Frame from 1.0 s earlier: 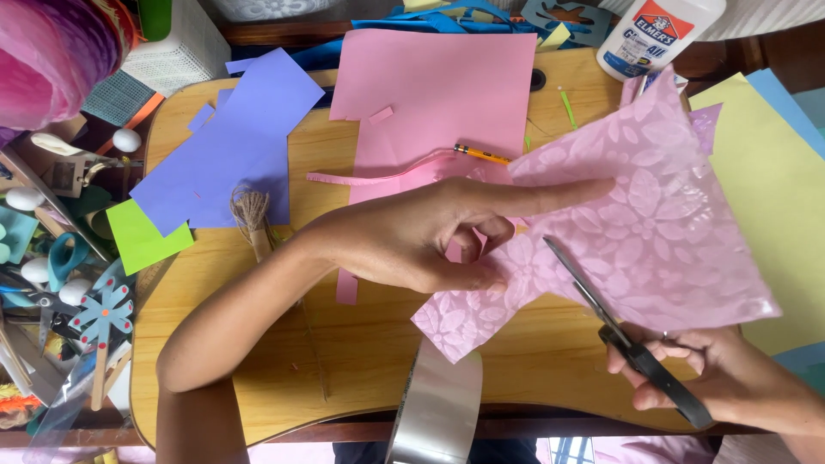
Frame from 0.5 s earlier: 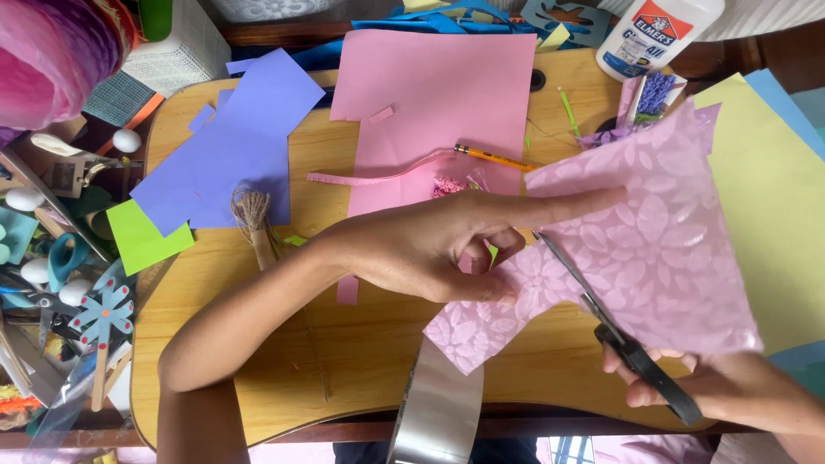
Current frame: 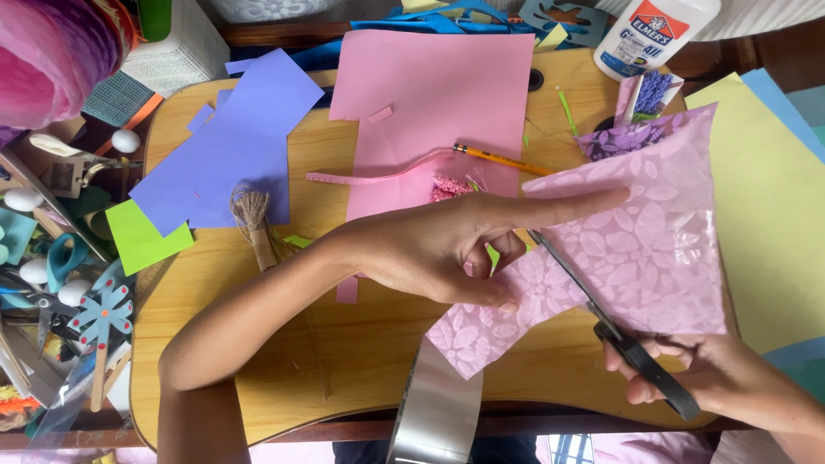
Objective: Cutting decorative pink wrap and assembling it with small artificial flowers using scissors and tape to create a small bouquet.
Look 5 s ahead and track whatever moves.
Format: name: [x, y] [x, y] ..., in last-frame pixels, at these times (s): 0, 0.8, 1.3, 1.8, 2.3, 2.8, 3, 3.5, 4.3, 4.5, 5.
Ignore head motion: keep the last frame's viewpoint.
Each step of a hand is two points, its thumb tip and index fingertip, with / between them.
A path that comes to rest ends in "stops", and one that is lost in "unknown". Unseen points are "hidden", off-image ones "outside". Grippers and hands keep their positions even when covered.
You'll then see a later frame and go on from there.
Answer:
black-handled scissors: [614, 333] [673, 354] [654, 326] [627, 318] stops
large light pink floral wrap sheet: [619, 245] [462, 177] [283, 198] stops
small light pink floral wrap piece: hidden hidden [190, 286] [539, 214] [538, 152] [572, 148] [543, 157] [582, 136] [559, 150] [556, 154] [548, 167]
left hand: [518, 294]/[616, 199] [395, 268]/[408, 239] [186, 282]/[183, 175] [535, 205]/[517, 136] [547, 171]/[529, 177] [542, 174]/[522, 139] [546, 179]/[539, 169] [549, 187]/[556, 159] [547, 173]/[554, 165] [545, 174]/[552, 159] [550, 190]/[524, 187]
right hand: [630, 383]/[609, 366] [676, 403]/[670, 340] [710, 332]/[676, 301] [583, 235]/[587, 194] [563, 173]/[582, 168] [594, 163]/[611, 152] [564, 178]/[578, 173] [571, 173]/[580, 164] [555, 190]/[568, 170] [546, 197]/[563, 170] [570, 188]/[557, 183]

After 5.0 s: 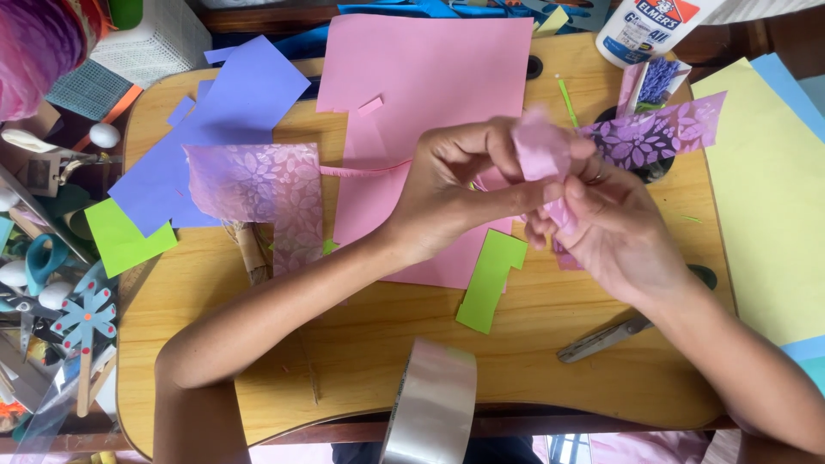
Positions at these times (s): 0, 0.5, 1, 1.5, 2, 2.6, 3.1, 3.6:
small light pink floral wrap piece: [547, 168] [562, 181] [551, 280] [564, 285] [545, 283] [541, 287] [550, 293] [550, 289]
left hand: [549, 194]/[520, 191] [540, 175]/[546, 138] [536, 263]/[536, 250] [527, 285]/[510, 291] [520, 287]/[518, 290] [514, 281]/[521, 275] [531, 291]/[532, 293] [529, 290]/[528, 292]
right hand: [570, 190]/[556, 184] [589, 203]/[590, 183] [590, 301]/[581, 265] [575, 320]/[582, 270] [572, 304]/[572, 298] [568, 301]/[569, 293] [585, 297]/[574, 291] [584, 297]/[579, 287]

